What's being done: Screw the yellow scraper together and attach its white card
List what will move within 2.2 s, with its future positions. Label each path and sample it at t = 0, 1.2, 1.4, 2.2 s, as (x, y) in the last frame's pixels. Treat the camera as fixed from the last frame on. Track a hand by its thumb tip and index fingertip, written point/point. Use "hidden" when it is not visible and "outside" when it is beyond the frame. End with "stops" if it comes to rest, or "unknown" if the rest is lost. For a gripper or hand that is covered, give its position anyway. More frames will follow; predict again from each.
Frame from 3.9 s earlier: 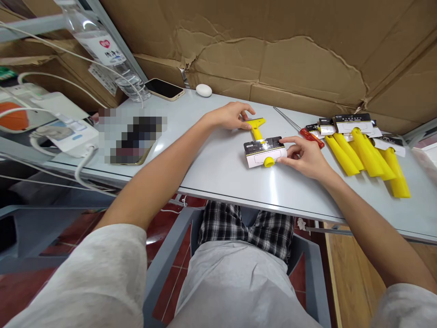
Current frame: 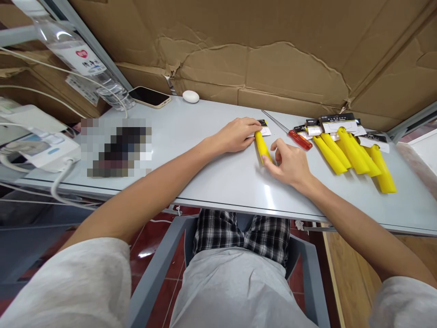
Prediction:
left hand: (252, 136)/(264, 133) (247, 130)/(258, 127) stops
right hand: (261, 158)/(270, 152) (259, 163)/(259, 153) (258, 163)/(258, 154) (257, 167)/(254, 155)

